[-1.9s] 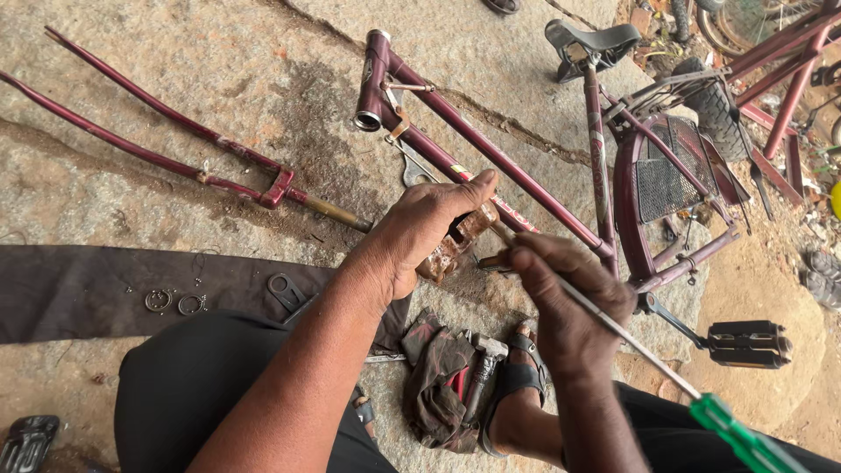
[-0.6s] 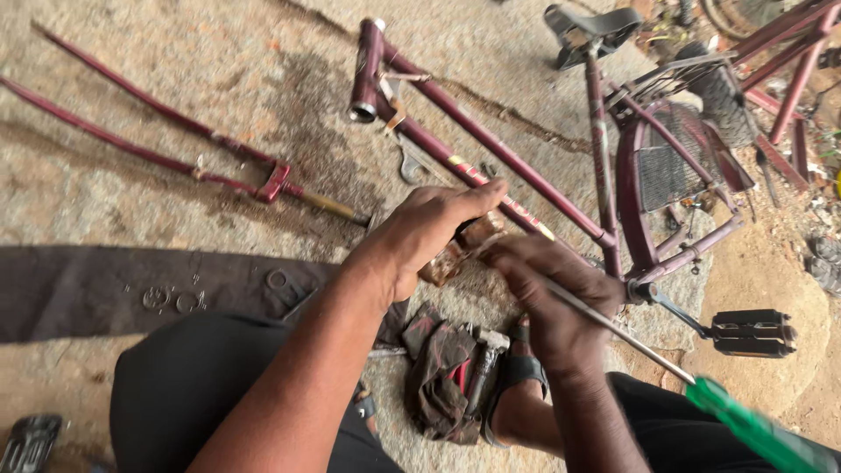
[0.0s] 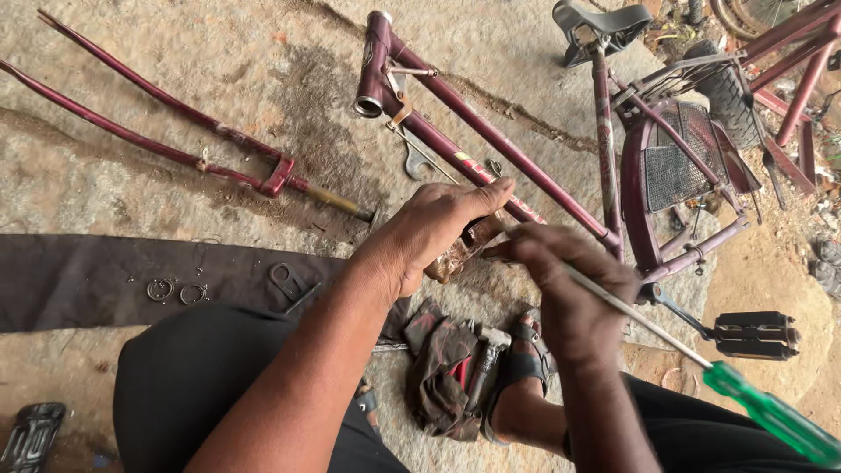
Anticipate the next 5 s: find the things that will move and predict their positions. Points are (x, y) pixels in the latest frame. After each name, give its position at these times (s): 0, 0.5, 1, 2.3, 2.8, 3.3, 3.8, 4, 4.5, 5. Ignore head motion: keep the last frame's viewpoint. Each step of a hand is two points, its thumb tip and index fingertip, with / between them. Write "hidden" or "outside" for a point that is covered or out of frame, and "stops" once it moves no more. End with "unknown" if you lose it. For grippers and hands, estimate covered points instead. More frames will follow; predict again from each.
long screwdriver with green handle: (644, 321) (639, 327) (636, 343) (644, 345) (645, 345) (630, 353) (589, 290) (594, 288) (598, 321) (623, 366)
small rusty brown container: (465, 244) (473, 235) (462, 227) (465, 235) (464, 251) (460, 236) (466, 231) (460, 233) (456, 221) (477, 219)
left hand: (496, 191)/(505, 207) (483, 191)/(488, 223) (469, 165)/(469, 236) (478, 187)/(474, 240) (487, 207)/(455, 257) (463, 177)/(461, 240) (469, 167)/(470, 225) (477, 177)/(448, 226) (451, 159)/(485, 212) (465, 163)/(487, 228)
right hand: (521, 254)/(517, 244) (526, 248)/(523, 231) (503, 263)/(504, 244) (508, 267)/(507, 254) (510, 272)/(508, 257) (499, 275)/(500, 255) (544, 254)/(528, 253) (521, 251)/(505, 247) (482, 262)/(474, 246) (511, 270)/(508, 258)

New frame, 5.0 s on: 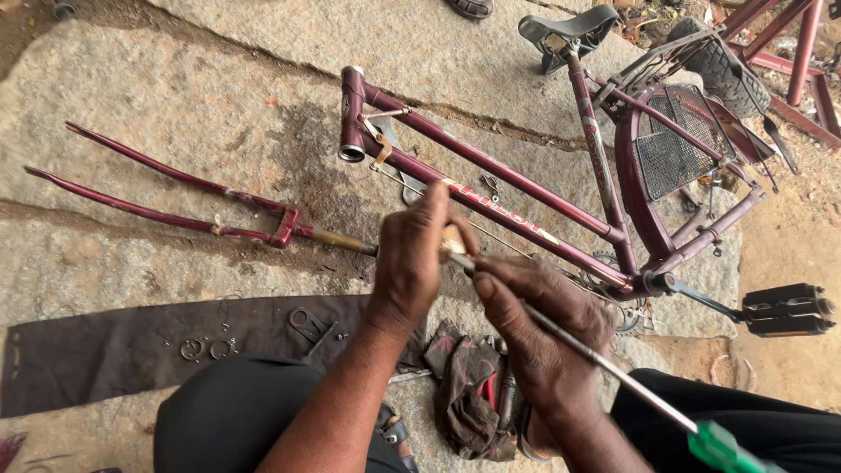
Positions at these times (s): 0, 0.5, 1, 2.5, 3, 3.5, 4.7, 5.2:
long screwdriver with green handle: (605, 364) (601, 368) (615, 366) (568, 370) (539, 387) (561, 378) (575, 371) (566, 373)
left hand: (426, 194)/(465, 247) (433, 207)/(464, 244) (436, 212)/(461, 246) (385, 170)/(451, 204) (383, 172)/(449, 205) (395, 169)/(467, 204) (396, 168)/(474, 206) (396, 167)/(477, 208)
right hand: (486, 286)/(484, 274) (486, 286)/(487, 278) (493, 282)/(494, 264) (454, 298)/(454, 275) (438, 315)/(438, 295) (451, 303)/(453, 283) (458, 293)/(461, 279) (457, 298)/(459, 281)

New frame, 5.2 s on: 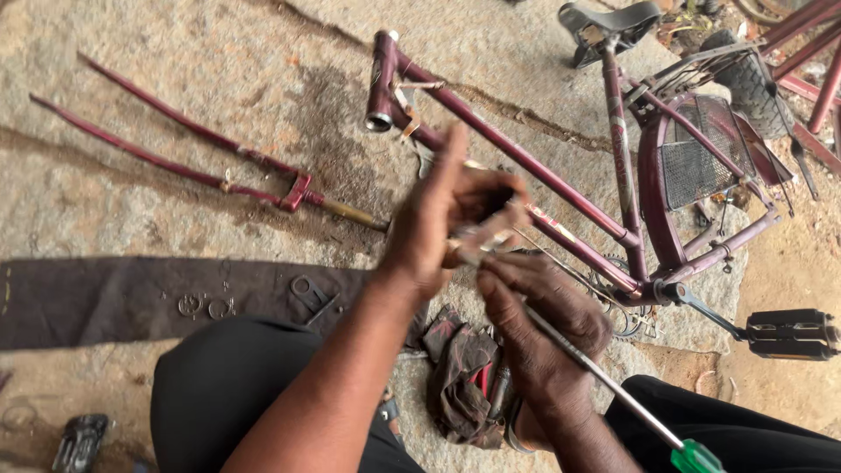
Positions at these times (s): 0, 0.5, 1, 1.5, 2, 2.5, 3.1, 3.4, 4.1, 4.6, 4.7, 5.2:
long screwdriver with green handle: (594, 369) (592, 369) (589, 369) (601, 369) (595, 357) (600, 367) (599, 357) (607, 357) (595, 357) (642, 346) (673, 329) (671, 326)
small rusty brown container: (485, 225) (475, 223) (469, 222) (489, 228) (490, 228) (479, 237) (483, 236) (484, 231) (468, 225) (473, 226) (476, 232) (468, 241)
left hand: (445, 130)/(520, 186) (434, 127)/(510, 177) (436, 130)/(511, 186) (444, 130)/(519, 189) (440, 134)/(508, 194) (437, 133)/(505, 194) (432, 135)/(501, 197) (434, 127)/(506, 191) (426, 117)/(508, 182) (450, 131)/(515, 190) (446, 127)/(506, 188) (454, 140)/(508, 212)
right hand: (487, 278)/(490, 261) (491, 275)/(495, 260) (491, 277)/(494, 261) (485, 277)/(486, 262) (501, 266)/(505, 255) (493, 264)/(500, 252) (501, 263)/(508, 246) (512, 260)/(518, 242) (507, 261)/(509, 249) (524, 262)/(522, 253) (545, 252)/(548, 239) (516, 261)/(511, 259)

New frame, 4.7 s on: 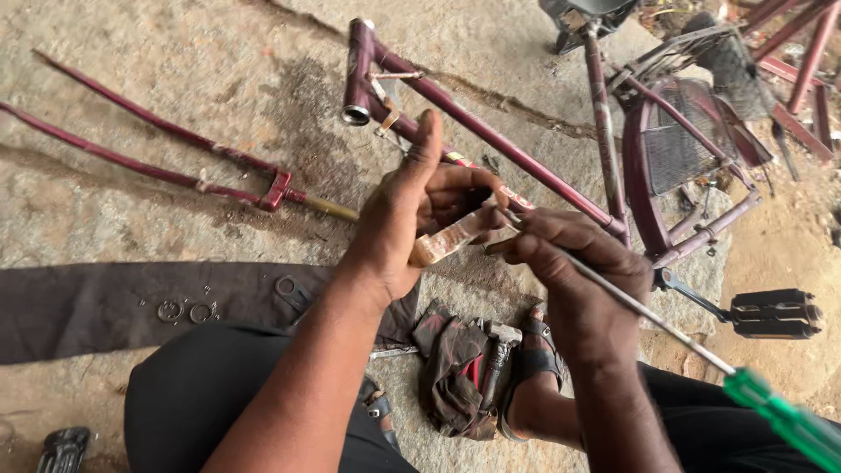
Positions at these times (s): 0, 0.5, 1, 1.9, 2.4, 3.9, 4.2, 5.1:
long screwdriver with green handle: (657, 321) (654, 317) (657, 334) (647, 332) (628, 339) (641, 330) (616, 342) (601, 356)
left hand: (418, 121)/(486, 182) (428, 134)/(489, 206) (423, 125)/(476, 201) (415, 128)/(473, 195) (428, 136)/(478, 202) (422, 123)/(473, 196) (431, 133)/(476, 198) (432, 134)/(479, 183)
right hand: (526, 246)/(529, 233) (498, 257)/(493, 255) (518, 250)/(516, 243) (491, 261)/(485, 254) (482, 271)/(481, 260) (484, 260)/(483, 246) (471, 267)/(469, 257) (457, 273)/(458, 259)

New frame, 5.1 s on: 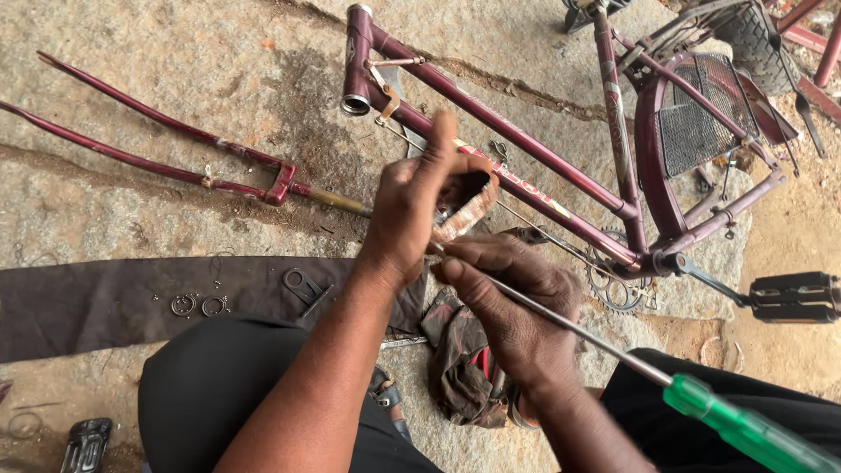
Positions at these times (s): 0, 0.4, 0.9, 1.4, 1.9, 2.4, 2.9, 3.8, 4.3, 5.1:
long screwdriver with green handle: (607, 347) (637, 327) (618, 331) (605, 366) (621, 343) (584, 360) (583, 356) (589, 360) (596, 357) (652, 347)
small rusty brown container: (464, 206) (459, 206) (458, 206) (458, 198) (449, 183) (460, 205) (458, 205) (461, 209) (476, 210) (456, 209)
left hand: (428, 119)/(482, 170) (425, 124)/(486, 166) (411, 106)/(482, 160) (410, 120)/(476, 150) (381, 104)/(460, 136) (404, 115)/(479, 164) (396, 98)/(482, 158) (408, 113)/(485, 169) (426, 126)/(493, 181) (419, 118)/(480, 166)
right hand: (458, 262)/(459, 249) (480, 253)/(480, 240) (457, 259)/(459, 255) (463, 257)/(461, 254) (474, 262)/(473, 246) (457, 275)/(455, 265) (458, 278)/(455, 266) (463, 265)/(466, 257) (467, 276)/(464, 264) (505, 243)/(502, 229)

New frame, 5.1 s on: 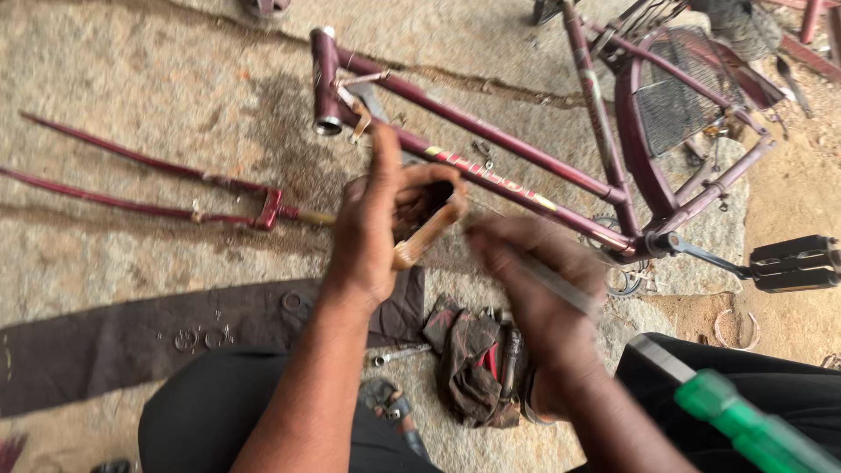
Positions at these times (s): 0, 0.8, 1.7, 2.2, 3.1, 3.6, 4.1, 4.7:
long screwdriver with green handle: (633, 338) (630, 336) (634, 329) (639, 321) (598, 345) (615, 308) (608, 325) (600, 317)
small rusty brown container: (428, 221) (432, 222) (439, 215) (441, 220) (430, 218) (445, 211) (438, 215) (447, 233)
left hand: (376, 139)/(451, 174) (389, 145)/(455, 181) (390, 146)/(454, 185) (396, 152)/(461, 189) (376, 132)/(449, 177) (450, 161)/(467, 169) (412, 144)/(450, 176) (408, 156)/(435, 185)
right hand: (481, 249)/(477, 235) (478, 255)/(475, 243) (478, 252)/(476, 236) (474, 242)/(470, 223) (483, 238)/(484, 218) (483, 233)/(486, 222) (473, 251)/(474, 238) (474, 239)/(468, 233)

